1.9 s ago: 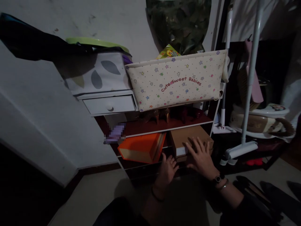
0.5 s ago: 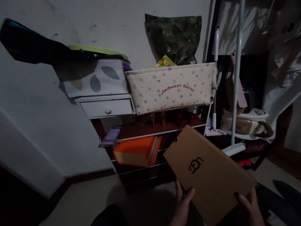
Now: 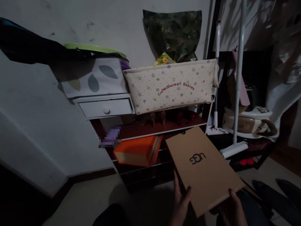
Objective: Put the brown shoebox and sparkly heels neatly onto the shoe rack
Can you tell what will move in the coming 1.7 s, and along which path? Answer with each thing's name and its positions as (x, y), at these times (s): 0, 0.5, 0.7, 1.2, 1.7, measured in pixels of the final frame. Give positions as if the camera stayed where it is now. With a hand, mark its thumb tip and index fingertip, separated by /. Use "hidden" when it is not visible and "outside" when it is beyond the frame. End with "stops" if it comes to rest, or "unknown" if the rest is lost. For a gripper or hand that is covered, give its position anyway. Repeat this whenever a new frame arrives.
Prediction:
brown UGG shoebox: (202, 169) (195, 162) (193, 157) (189, 151) (186, 142)
left hand: (190, 186)/(174, 171) (185, 184)/(172, 165) (187, 183)/(171, 162) (179, 165)/(170, 156) (175, 147)/(170, 142)
right hand: (229, 189)/(220, 180) (216, 179)/(210, 174) (210, 177)/(209, 174) (207, 167)/(210, 162) (208, 147)/(203, 146)

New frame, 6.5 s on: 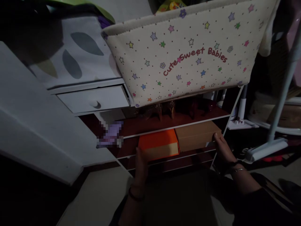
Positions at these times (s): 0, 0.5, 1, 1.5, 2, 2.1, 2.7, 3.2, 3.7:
sparkly gold high heel: (156, 111) (156, 111) (156, 111) (156, 112) (151, 112) (147, 117) (142, 118) stops
sparkly gold high heel: (171, 109) (171, 109) (171, 109) (171, 109) (171, 109) (171, 109) (172, 111) (163, 114) (157, 115)

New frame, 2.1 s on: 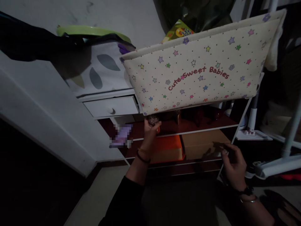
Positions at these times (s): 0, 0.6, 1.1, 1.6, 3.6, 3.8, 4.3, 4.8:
sparkly gold high heel: (154, 122) (149, 123) stops
sparkly gold high heel: (178, 117) (178, 117) (169, 120) (163, 121) stops
dark red shoe: (199, 117) (199, 117) (199, 117) (199, 117) (190, 114) (184, 115) (179, 116) (179, 116)
dark red shoe: (215, 116) (215, 116) (215, 116) (215, 116) (213, 113) (207, 113) (194, 116) (194, 116)
left hand: (161, 121)/(152, 113) (156, 124)/(149, 117) (155, 125)/(149, 116) (154, 123)/(148, 118) (201, 114)/(191, 110) (194, 114)/(185, 112) (189, 115)/(180, 113) (187, 120)/(179, 118)
right hand: (222, 151)/(223, 145) (173, 116)/(173, 110) (163, 118)/(164, 114) (156, 120)/(159, 121) (208, 109)/(214, 107) (202, 110)/(207, 105) (188, 116)/(194, 109) (193, 116)/(193, 109)

